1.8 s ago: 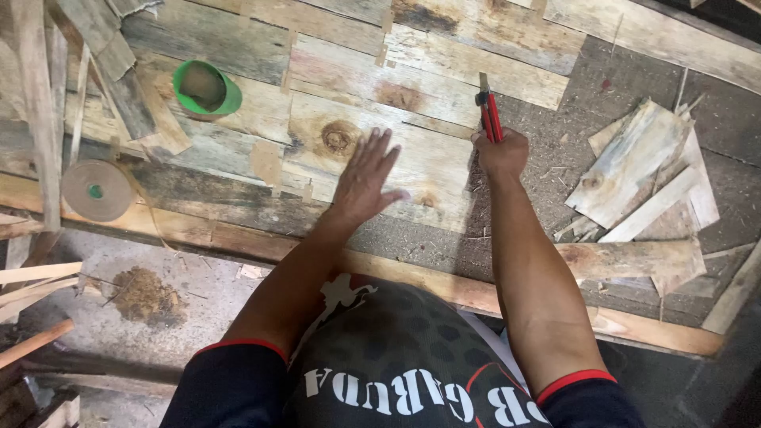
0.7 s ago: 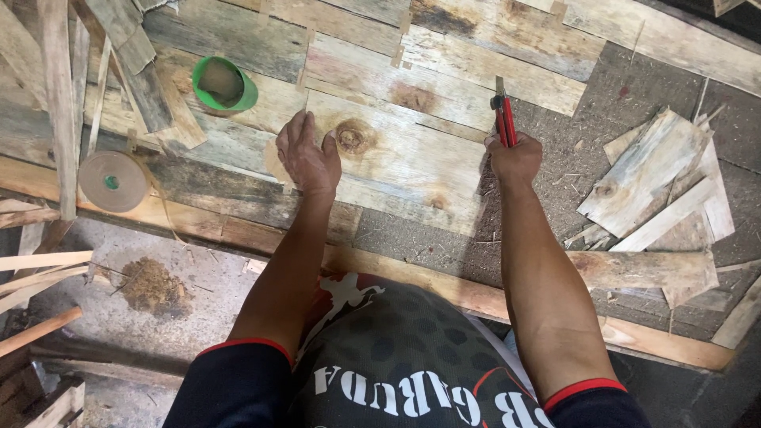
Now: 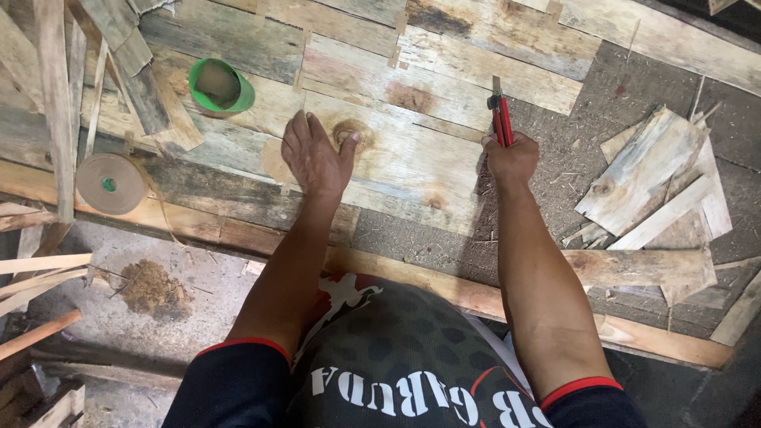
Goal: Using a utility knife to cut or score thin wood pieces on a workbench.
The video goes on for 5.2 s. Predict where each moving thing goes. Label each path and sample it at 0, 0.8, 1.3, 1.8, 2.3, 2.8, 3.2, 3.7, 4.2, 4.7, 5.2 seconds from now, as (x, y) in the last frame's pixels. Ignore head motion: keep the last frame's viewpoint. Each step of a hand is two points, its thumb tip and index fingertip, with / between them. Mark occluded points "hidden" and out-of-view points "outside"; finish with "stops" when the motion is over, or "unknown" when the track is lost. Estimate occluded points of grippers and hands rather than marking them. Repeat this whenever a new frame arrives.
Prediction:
red utility knife: (501, 115) (499, 117) (449, 112) (363, 105) (354, 99) (351, 97) (351, 95) (356, 98) (365, 103) (371, 98) (380, 106)
wide pale wood veneer piece with a round knot: (390, 164) (390, 164) (392, 164) (396, 161) (398, 156) stops
left hand: (359, 135)/(308, 115) (402, 130)/(322, 103) (404, 128)/(324, 104) (392, 132)/(326, 104) (384, 132)/(326, 105) (386, 138)/(328, 105) (390, 138)/(330, 103) (395, 136)/(331, 102) (392, 134)/(327, 103) (401, 126)/(326, 101) (403, 125)/(326, 102)
right hand: (485, 141)/(492, 142) (484, 140)/(492, 140) (455, 126)/(451, 122) (374, 108)/(377, 109) (365, 108)/(368, 102) (361, 109)/(367, 98) (358, 111)/(371, 100) (371, 122)/(370, 89) (407, 122)/(382, 99) (408, 107)/(390, 99) (424, 115)/(396, 100)

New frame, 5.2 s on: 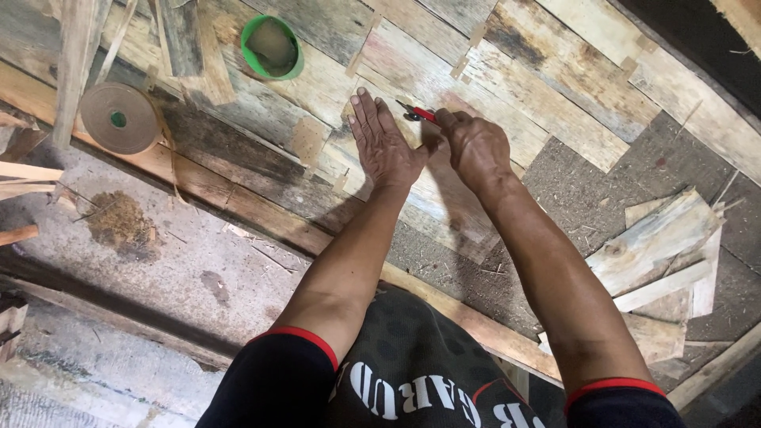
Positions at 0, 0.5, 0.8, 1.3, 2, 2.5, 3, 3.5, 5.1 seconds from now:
red utility knife: (423, 115) (429, 122) (438, 127) (446, 133) (459, 142) (471, 152) (484, 162) (525, 188) (578, 219)
left hand: (440, 140)/(370, 96) (439, 140)/(370, 95) (436, 140)/(370, 95) (440, 141)/(370, 93) (440, 145)/(387, 82) (441, 143)/(387, 83) (441, 145)/(386, 84) (440, 145)/(387, 84) (387, 126)/(376, 106)
right hand: (465, 137)/(440, 114) (469, 144)/(447, 122) (477, 152)/(454, 128) (488, 156)/(464, 136) (505, 171)/(476, 145) (494, 168)/(495, 168) (504, 178)/(509, 172) (550, 202)/(536, 192) (465, 135)/(459, 127)

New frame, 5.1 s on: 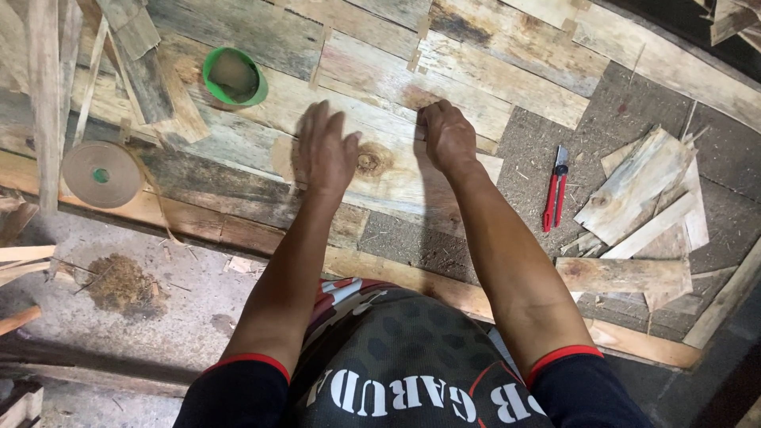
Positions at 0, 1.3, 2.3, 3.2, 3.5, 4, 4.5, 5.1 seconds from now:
red utility knife: (555, 188) (555, 188) (555, 188) (555, 188) (567, 184) (572, 179) (511, 188) (533, 188)
wide pale wood veneer piece with a round knot: (407, 174) (417, 169) (415, 173) (414, 171) (427, 176) (419, 169) (422, 165) (433, 169)
left hand: (357, 133)/(343, 117) (379, 158)/(361, 123) (429, 155)/(416, 111) (429, 151)/(415, 106) (397, 142)/(368, 105) (321, 179)/(313, 155) (318, 174)/(309, 147) (344, 173)/(340, 163)
right hand: (435, 127)/(428, 120) (576, 334)/(581, 351) (460, 141)/(463, 141) (502, 156)/(500, 155) (553, 203)/(581, 193) (563, 201)/(572, 198) (507, 206)/(506, 200) (517, 204)/(521, 198)

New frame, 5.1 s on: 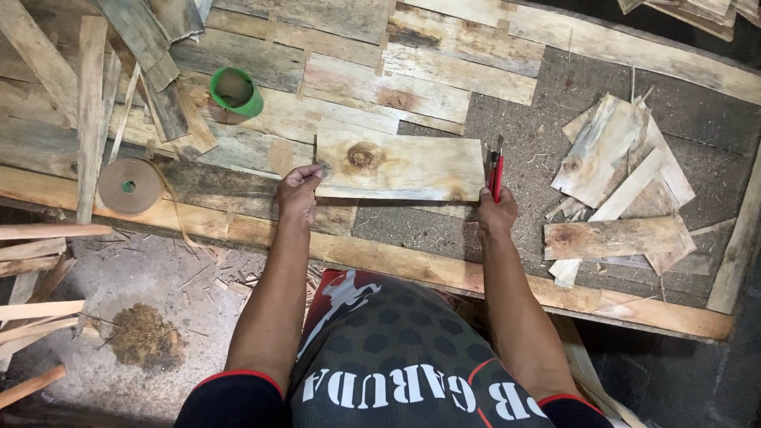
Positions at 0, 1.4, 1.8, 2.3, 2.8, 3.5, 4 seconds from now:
red utility knife: (497, 176) (521, 211) (501, 217) (486, 223) (490, 224) (482, 223) (464, 220)
wide pale wood veneer piece with a round knot: (400, 165) (430, 165) (417, 161) (415, 159) (417, 160) (407, 160) (406, 129)
left hand: (322, 174)/(319, 167) (362, 165)/(352, 148) (359, 149)/(331, 147) (358, 142)/(336, 129) (360, 144)/(352, 136) (355, 145)/(344, 137) (398, 171)/(394, 166)
right hand: (484, 189)/(487, 184) (498, 215)/(500, 210) (478, 224)/(484, 218) (467, 230)/(470, 227) (469, 231)/(473, 228) (463, 231)/(467, 226) (445, 227)/(448, 227)

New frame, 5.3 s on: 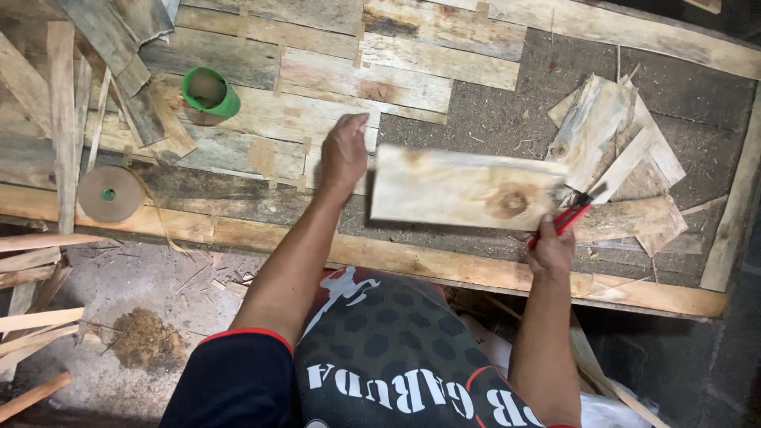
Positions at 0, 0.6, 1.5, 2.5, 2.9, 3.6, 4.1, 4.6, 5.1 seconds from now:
red utility knife: (570, 215) (563, 189) (555, 173) (549, 167) (552, 169) (538, 168) (525, 147) (408, 132) (410, 134)
wide pale wood veneer piece with a round knot: (468, 188) (469, 154) (460, 146) (457, 145) stops
left hand: (360, 133)/(369, 119) (357, 152)/(369, 120) (371, 152)/(369, 124) (380, 159)/(381, 132) (380, 160)/(380, 131) (379, 161)/(383, 135) stops
right hand: (545, 215)/(549, 211) (542, 190)/(548, 187) (534, 177)/(535, 178) (530, 175)/(531, 178) (536, 177)/(540, 177) (527, 181)/(540, 176) (519, 155)/(518, 147) (425, 136)/(424, 138) (436, 143)/(426, 137)

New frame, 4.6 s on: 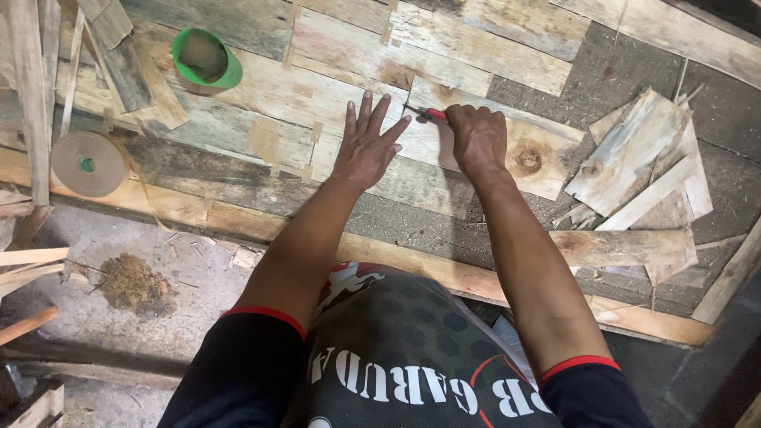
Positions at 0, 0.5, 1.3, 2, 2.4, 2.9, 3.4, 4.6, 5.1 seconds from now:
red utility knife: (436, 114) (437, 115) (437, 117) (435, 115) (431, 116) (427, 111) (443, 101) (563, 116) (555, 112)
wide pale wood veneer piece with a round knot: (489, 137) (487, 137) (488, 136) (487, 138) (485, 141) (481, 138) (485, 134) (505, 161) (513, 157)
left hand: (399, 147)/(409, 117) (398, 148)/(408, 117) (398, 148)/(407, 118) (397, 148)/(407, 119) (396, 150)/(407, 120) (394, 150)/(402, 116) (412, 138)/(385, 112) (503, 84)/(492, 88) (478, 210)/(494, 175)
right hand: (455, 123)/(452, 124) (465, 131)/(454, 120) (466, 130)/(454, 121) (469, 131)/(450, 118) (465, 126)/(449, 116) (461, 125)/(448, 111) (475, 119)/(464, 110) (556, 136)/(574, 102) (559, 124)/(566, 99)

